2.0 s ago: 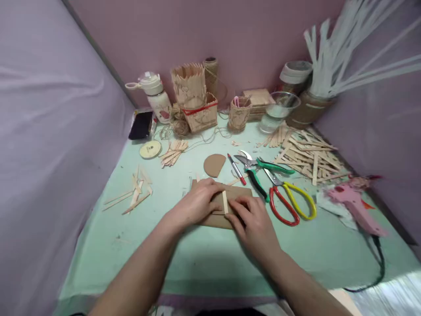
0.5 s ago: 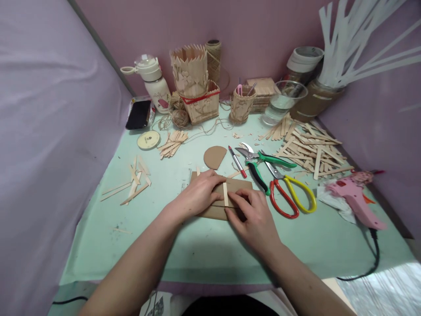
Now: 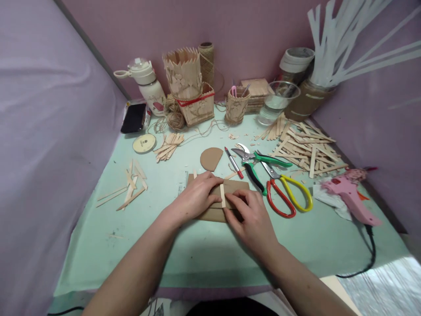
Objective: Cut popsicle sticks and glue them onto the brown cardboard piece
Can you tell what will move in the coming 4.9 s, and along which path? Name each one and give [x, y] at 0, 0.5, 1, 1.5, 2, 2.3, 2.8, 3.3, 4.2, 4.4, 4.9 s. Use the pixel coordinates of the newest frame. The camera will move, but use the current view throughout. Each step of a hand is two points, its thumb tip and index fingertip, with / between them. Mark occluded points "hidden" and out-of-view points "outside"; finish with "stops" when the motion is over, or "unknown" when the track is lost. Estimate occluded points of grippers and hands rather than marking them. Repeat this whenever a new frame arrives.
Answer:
short popsicle stick piece: [223, 196] [226, 195] [226, 195] [225, 196] [226, 196] [226, 196] [226, 196] [225, 195] [214, 172] [214, 171] [207, 168]
green and black pruning shears: [255, 163] [255, 163] [255, 163] [255, 163] [255, 163] [255, 163] [255, 163] [255, 163] [254, 161] [262, 157] [235, 187]
left hand: [221, 195]/[226, 183] [223, 195]/[230, 183] [224, 196]/[227, 182] [224, 196]/[227, 183] [224, 195]/[228, 183] [225, 196]/[228, 184] [224, 197]/[226, 183] [225, 194]/[223, 188] [218, 168]/[219, 174] [216, 167]/[218, 172] [211, 168]/[213, 174]
right hand: [228, 205]/[225, 196] [230, 206]/[226, 197] [230, 206]/[226, 197] [230, 206]/[224, 196] [230, 205]/[225, 196] [230, 205]/[225, 196] [228, 207]/[227, 197] [229, 205]/[227, 197] [251, 174]/[265, 150] [255, 173]/[266, 145] [242, 204]/[233, 173]

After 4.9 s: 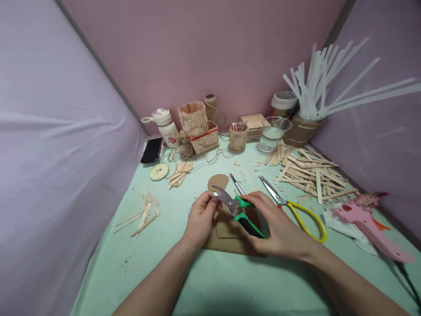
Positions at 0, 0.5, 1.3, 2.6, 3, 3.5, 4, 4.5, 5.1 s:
short popsicle stick piece: [214, 195] [213, 198] hidden [218, 196] [219, 197] [220, 201] [222, 204] [223, 208] [229, 218]
green and black pruning shears: [241, 213] [241, 215] [243, 216] [253, 206] [246, 216] [245, 220] [244, 221] [267, 190] [271, 192]
left hand: [218, 195]/[220, 201] [220, 195]/[222, 202] [220, 197]/[224, 205] [219, 194]/[224, 196] [222, 197]/[224, 200] [224, 200]/[227, 203] [225, 200]/[228, 204] [224, 198]/[224, 201] [231, 212]/[226, 202]
right hand: [249, 232]/[238, 200] [248, 234]/[238, 203] [252, 235]/[238, 207] [256, 227]/[246, 204] [253, 235]/[242, 214] [253, 237]/[240, 216] [253, 238]/[241, 220] [263, 203]/[265, 188] [237, 230]/[231, 198]

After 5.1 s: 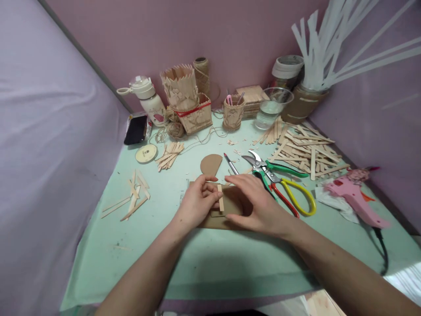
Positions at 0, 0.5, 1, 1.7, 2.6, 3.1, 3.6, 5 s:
short popsicle stick piece: [221, 198] [227, 203] [226, 201] [226, 205] stops
left hand: [223, 192]/[219, 183] [219, 209]/[214, 181] [215, 213]/[225, 189] [217, 213]/[228, 192] [218, 213]/[228, 204] stops
right hand: [230, 209]/[224, 179] [229, 215]/[221, 186] [229, 218]/[222, 185] [228, 214]/[222, 186] [229, 212]/[223, 190] stops

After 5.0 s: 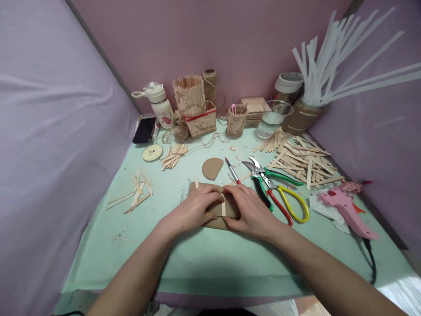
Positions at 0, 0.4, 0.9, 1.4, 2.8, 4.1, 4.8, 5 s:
popsicle stick with slanted end: [197, 183] [197, 183] [197, 183] [197, 183] [198, 180] [216, 201] [232, 202] [230, 203]
left hand: [214, 213]/[225, 205] [214, 214]/[225, 206] [214, 215]/[226, 203] [213, 214]/[228, 195] [192, 185]/[193, 189] [223, 199]/[217, 197] [219, 203]/[229, 208] [222, 204]/[229, 207]
right hand: [227, 214]/[221, 193] [227, 215]/[222, 192] [228, 214]/[221, 192] [227, 215]/[221, 192] [270, 168]/[270, 166] [244, 187]/[249, 168] [228, 185]/[228, 185] [227, 186]/[228, 187]

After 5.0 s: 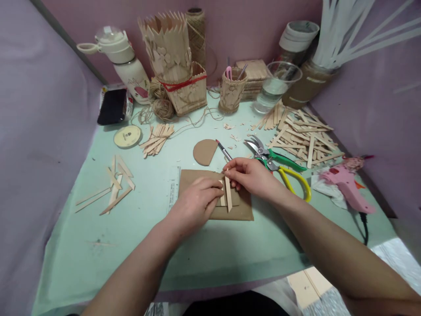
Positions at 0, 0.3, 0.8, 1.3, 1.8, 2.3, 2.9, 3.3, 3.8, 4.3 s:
left hand: [220, 194]/[227, 196] [221, 195]/[228, 196] [219, 199]/[231, 195] [219, 200]/[231, 196] [220, 200]/[229, 196] stops
right hand: [224, 172]/[225, 173] [225, 173]/[225, 174] [224, 172]/[223, 174] [223, 172]/[223, 174] [223, 173]/[222, 174] [222, 174]/[222, 174] [223, 173]/[222, 173] [226, 172]/[223, 163] [225, 199]/[217, 181] [225, 199]/[219, 182]

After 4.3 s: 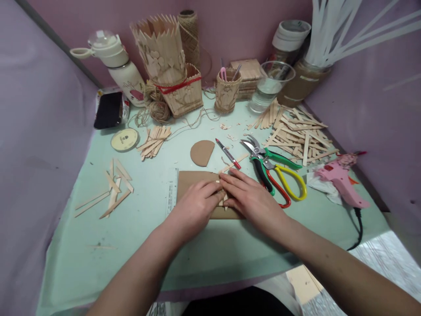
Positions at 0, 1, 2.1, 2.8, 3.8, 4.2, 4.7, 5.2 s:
green and black pruning shears: [264, 157] [264, 157] [263, 152] [209, 209] [211, 209] [211, 209] [216, 201] [252, 194]
popsicle stick with slanted end: [224, 197] [224, 192] [179, 169] [167, 180] [170, 183] [167, 186] [175, 181] [193, 166]
left hand: [221, 200]/[228, 195] [216, 200]/[228, 198] [183, 165]/[182, 166] [174, 174]/[176, 179] [177, 175]/[181, 181] [190, 183]/[197, 180] [226, 224]/[218, 185] [188, 182]/[190, 176]
right hand: [223, 199]/[216, 182] [218, 174]/[225, 181] [256, 165]/[271, 137] [205, 239]/[203, 190] [204, 234]/[202, 190] [204, 230]/[204, 190] [210, 227]/[217, 192] [236, 218]/[234, 190]

